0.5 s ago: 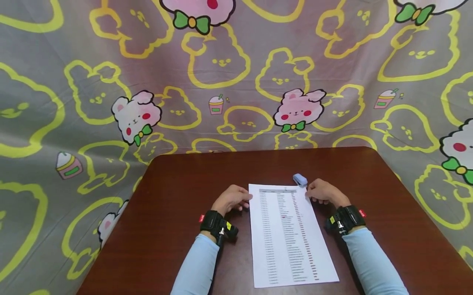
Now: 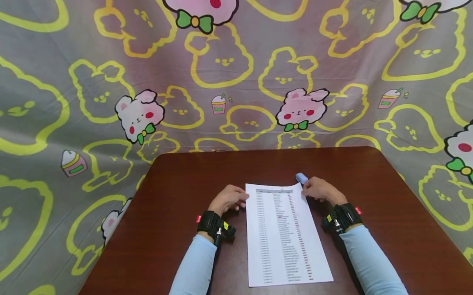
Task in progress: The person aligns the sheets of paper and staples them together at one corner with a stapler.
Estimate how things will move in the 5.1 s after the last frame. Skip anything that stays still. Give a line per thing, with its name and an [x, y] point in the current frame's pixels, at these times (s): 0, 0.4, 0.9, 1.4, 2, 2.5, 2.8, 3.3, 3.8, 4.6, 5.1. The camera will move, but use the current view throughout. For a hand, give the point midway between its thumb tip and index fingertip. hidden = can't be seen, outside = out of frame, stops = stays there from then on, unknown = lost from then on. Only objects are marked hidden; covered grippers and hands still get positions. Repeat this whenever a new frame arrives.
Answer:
stack of printed white sheets: [283, 232] [286, 234] [295, 235] stops
left hand: [238, 193] [240, 195] [246, 198] [246, 195] [260, 176] [285, 176] [287, 177] [287, 175] [289, 173] [290, 176] [290, 177]
right hand: [291, 193] [295, 196] [301, 195] [300, 194] [298, 176] [292, 176] [291, 176] [293, 176] [294, 179] stops

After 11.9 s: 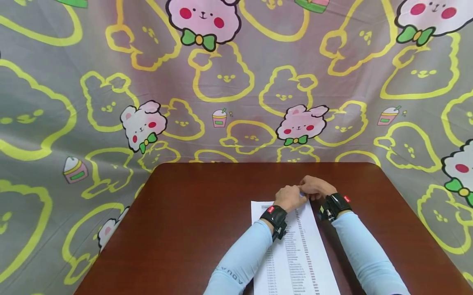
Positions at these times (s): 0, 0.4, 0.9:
small light blue stapler: [302, 193] [301, 192] [311, 189]
right hand: [288, 190] [289, 189] [301, 186]

